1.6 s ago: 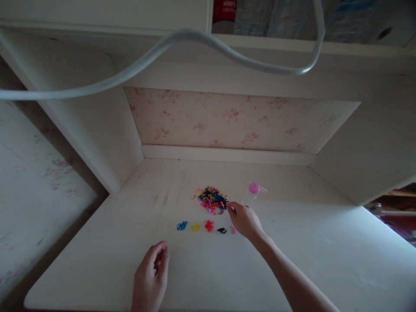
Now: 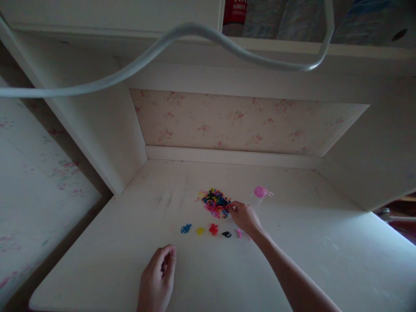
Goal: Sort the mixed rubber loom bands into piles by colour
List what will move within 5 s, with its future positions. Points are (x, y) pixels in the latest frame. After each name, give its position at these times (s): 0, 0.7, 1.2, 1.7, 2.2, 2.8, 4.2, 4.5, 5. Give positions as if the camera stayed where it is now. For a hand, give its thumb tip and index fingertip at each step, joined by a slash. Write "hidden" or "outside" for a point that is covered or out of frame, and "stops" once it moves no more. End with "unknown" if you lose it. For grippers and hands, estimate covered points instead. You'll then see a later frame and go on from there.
light pink rubber band: hidden hidden hidden (228, 216) (170, 230) stops
left hand: (175, 255)/(175, 252) (176, 256)/(177, 253) (176, 256)/(177, 254) (176, 257)/(177, 253) (175, 255)/(177, 252) (177, 257)/(178, 255) (230, 209)/(229, 211) (230, 206)/(228, 209) (223, 205)/(220, 209)
right hand: (232, 207)/(229, 209) (231, 210)/(228, 205) (235, 208)/(232, 209) (230, 214)/(228, 216) (174, 223)/(172, 226) (219, 230)/(216, 242) (283, 242)/(283, 258) stops

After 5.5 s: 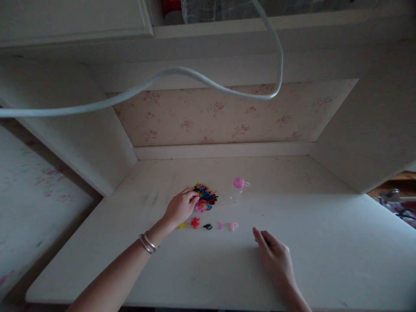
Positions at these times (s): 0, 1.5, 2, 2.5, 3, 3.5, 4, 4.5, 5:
blue rubber band: (209, 207) (209, 207) (209, 207) (214, 205) (171, 222) (168, 223) hidden hidden hidden
left hand: (197, 197)/(199, 198) (156, 244)/(159, 242) (157, 249)/(163, 246) (160, 251)/(165, 247) stops
right hand: (255, 231)/(257, 246) (216, 212)/(214, 212) (211, 207)/(212, 212) (213, 205)/(212, 208) (173, 223)/(175, 228) (170, 223)/(172, 229) (200, 215)/(200, 217) (211, 208)/(211, 211) (212, 212)/(213, 215)

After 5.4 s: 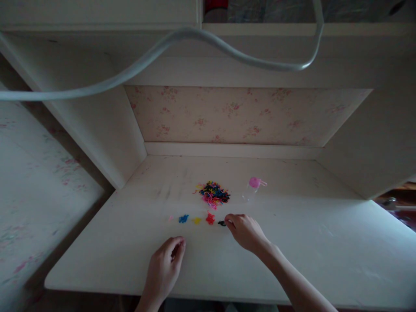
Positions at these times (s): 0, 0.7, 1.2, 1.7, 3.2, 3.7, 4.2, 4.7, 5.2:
bright pink rubber band: hidden hidden hidden (215, 206) (240, 222) (240, 222) hidden hidden hidden
left hand: (183, 245)/(186, 243) (202, 222)/(205, 223) (203, 217)/(208, 216) (212, 208)/(213, 212) (239, 223)/(238, 226) (235, 228)/(233, 232) (185, 237)/(184, 239) (185, 245)/(187, 248) (185, 246)/(187, 249)
right hand: (229, 221)/(228, 226) (254, 229)/(248, 227) (227, 222)/(224, 220) (246, 220)/(236, 219) (276, 237)/(267, 234) (277, 237)/(267, 235) (272, 236)/(265, 234) (223, 212)/(222, 216) (212, 207)/(213, 208)

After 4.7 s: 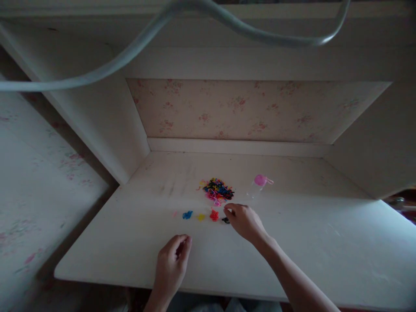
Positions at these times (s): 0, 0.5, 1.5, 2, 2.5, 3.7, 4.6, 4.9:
pink rubber band: hidden hidden (226, 198) (222, 219) (227, 233) (240, 234) (242, 228) (236, 229)
pink rubber band: hidden hidden (226, 198) (220, 220) (225, 234) stops
left hand: (190, 241)/(191, 243) (190, 242)/(192, 245) (192, 243)/(193, 245) (217, 223)/(218, 222) (225, 229)/(227, 237) (229, 232)/(231, 236) (226, 233)/(227, 238) (226, 234)/(228, 239)
right hand: (228, 210)/(226, 213) (216, 204)/(217, 205) (228, 197)/(227, 198) (224, 215)/(221, 221) (230, 229)/(229, 235) (241, 235)/(236, 236) (242, 228)/(239, 229) (237, 228)/(233, 228)

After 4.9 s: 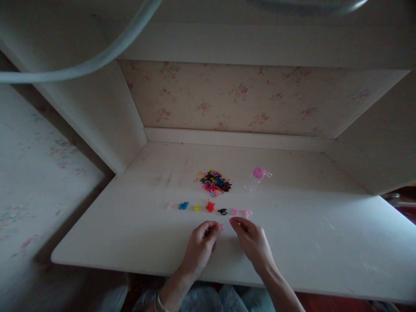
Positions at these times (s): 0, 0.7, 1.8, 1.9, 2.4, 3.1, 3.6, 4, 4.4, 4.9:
pink rubber band: (231, 220) (166, 205) hidden hidden hidden hidden hidden hidden hidden hidden
pink rubber band: (222, 227) hidden (228, 236) (229, 235) (230, 232) (241, 222) (238, 221) (238, 221) (241, 214) hidden
left hand: (220, 225)/(223, 229) (216, 241)/(221, 246) (227, 237)/(230, 238) (227, 237)/(231, 236) (228, 235)/(231, 236) (227, 239)/(231, 240) (226, 240)/(229, 234) (218, 240)/(219, 233) (214, 237)/(215, 233) (216, 239)/(219, 243)
right hand: (232, 219)/(228, 219) (173, 202)/(173, 205) (233, 238)/(226, 241) (234, 238)/(227, 243) (235, 235)/(229, 242) (245, 227)/(239, 223) (243, 228)/(241, 222) (243, 226)/(239, 224) (243, 218)/(239, 217) (245, 241)/(240, 238)

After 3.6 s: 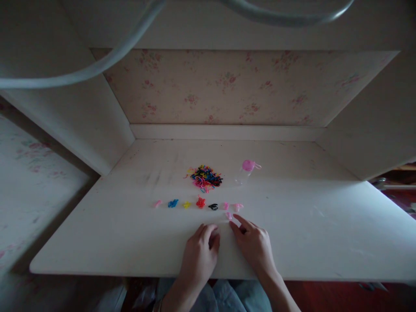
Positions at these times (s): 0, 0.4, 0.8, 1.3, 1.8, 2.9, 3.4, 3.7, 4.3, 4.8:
light pink rubber band: (158, 204) (158, 204) (158, 204) (158, 204) (158, 204) (158, 206) (160, 207) (162, 207) (242, 206) hidden
left hand: (215, 236)/(219, 229) (207, 236)/(209, 230) (203, 234)/(204, 229) (204, 236)/(207, 240) (154, 211)/(157, 206) (156, 208)/(157, 207) (160, 208)/(160, 205) (160, 208)/(161, 209) (245, 208)/(245, 209) (232, 201)/(232, 206)
right hand: (234, 222)/(232, 216) (233, 220)/(230, 219) (233, 212)/(230, 211) (235, 235)/(231, 232) (232, 240)/(228, 235) (232, 239)/(227, 236) (232, 238)/(227, 237) (233, 238)/(227, 237) (236, 238)/(230, 242) (233, 242)/(226, 237)

